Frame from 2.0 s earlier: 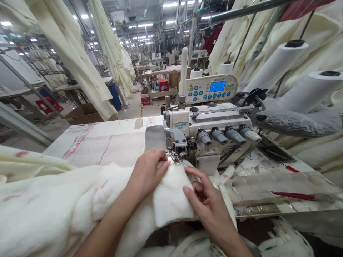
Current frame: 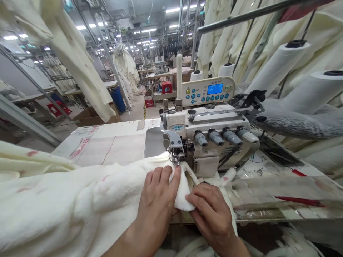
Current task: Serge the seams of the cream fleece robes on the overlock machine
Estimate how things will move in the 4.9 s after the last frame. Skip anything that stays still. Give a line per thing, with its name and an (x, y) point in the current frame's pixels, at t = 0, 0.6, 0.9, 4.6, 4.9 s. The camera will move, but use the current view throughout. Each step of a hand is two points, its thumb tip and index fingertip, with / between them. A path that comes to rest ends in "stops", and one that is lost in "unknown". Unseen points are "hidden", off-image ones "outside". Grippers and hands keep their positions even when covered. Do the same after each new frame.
cream fleece robe with pink print: (88, 203) (100, 200) (101, 197) hidden hidden
left hand: (172, 195)/(178, 166) (159, 191)/(172, 172) (162, 178)/(170, 161) unknown
right hand: (197, 200)/(187, 199) (191, 188)/(185, 185) (185, 174)/(182, 171) outside/(127, 232) (131, 235)/(129, 204)

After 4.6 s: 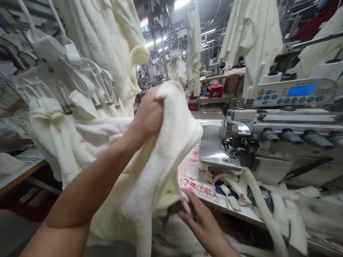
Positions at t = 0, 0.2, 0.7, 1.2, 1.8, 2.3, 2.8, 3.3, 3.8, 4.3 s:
cream fleece robe with pink print: (142, 171) (147, 165) (130, 138) (159, 143) (156, 157) (167, 157) (164, 158) (173, 154) (176, 155) (165, 159)
left hand: (165, 103)/(169, 109) (170, 92)/(177, 90) unknown
right hand: (186, 216)/(185, 191) (190, 192)/(191, 172) (180, 176)/(177, 162) (239, 164)/(241, 168) (243, 157)/(246, 165) (245, 157)/(242, 161) (238, 173)/(243, 179) (247, 177)/(234, 161) (247, 171)/(237, 163) (246, 185)/(248, 174)

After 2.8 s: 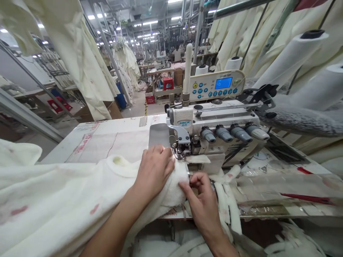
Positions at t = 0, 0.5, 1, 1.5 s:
cream fleece robe with pink print: (83, 203) (100, 189) (106, 187) (77, 212)
left hand: (172, 158)/(172, 160) (173, 157)/(171, 162) (170, 151)/(170, 154) (180, 197)/(187, 194)
right hand: (186, 181)/(192, 183) (194, 182)/(181, 164) (193, 174)/(185, 166) (193, 196)/(195, 177)

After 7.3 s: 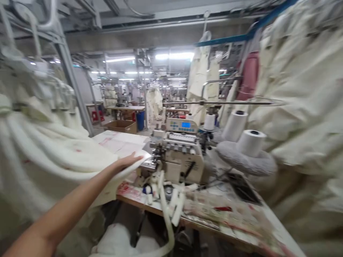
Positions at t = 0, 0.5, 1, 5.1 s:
cream fleece robe with pink print: hidden (64, 155) (81, 151) hidden

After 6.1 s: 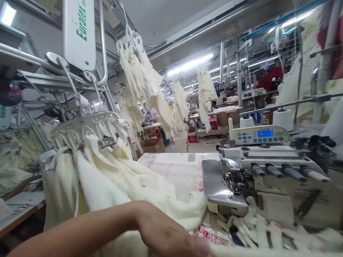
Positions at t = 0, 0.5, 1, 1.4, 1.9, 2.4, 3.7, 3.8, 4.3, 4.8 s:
cream fleece robe with pink print: (139, 196) (169, 202) (165, 199) (169, 195) (175, 194) (175, 196) (175, 196) (175, 196) (173, 192) (178, 187)
left hand: (203, 247)/(182, 256) (184, 174)/(180, 177) (234, 195)/(234, 199) (228, 189)/(229, 193) (227, 188)/(228, 191) (234, 209)/(240, 201) (237, 221)/(246, 221) (240, 221)/(250, 219) (243, 204)/(241, 195) (254, 229)/(247, 202)

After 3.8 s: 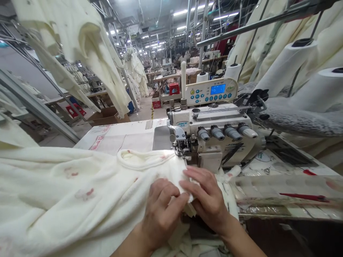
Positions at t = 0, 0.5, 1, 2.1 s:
cream fleece robe with pink print: (91, 198) (98, 186) (106, 177) (111, 178)
left hand: (177, 196)/(186, 193) (184, 171)/(185, 160) (190, 191)/(188, 167) (166, 168)/(174, 154)
right hand: (194, 188)/(184, 184) (196, 192)/(183, 187) (198, 184)/(187, 179) (190, 162)/(186, 161)

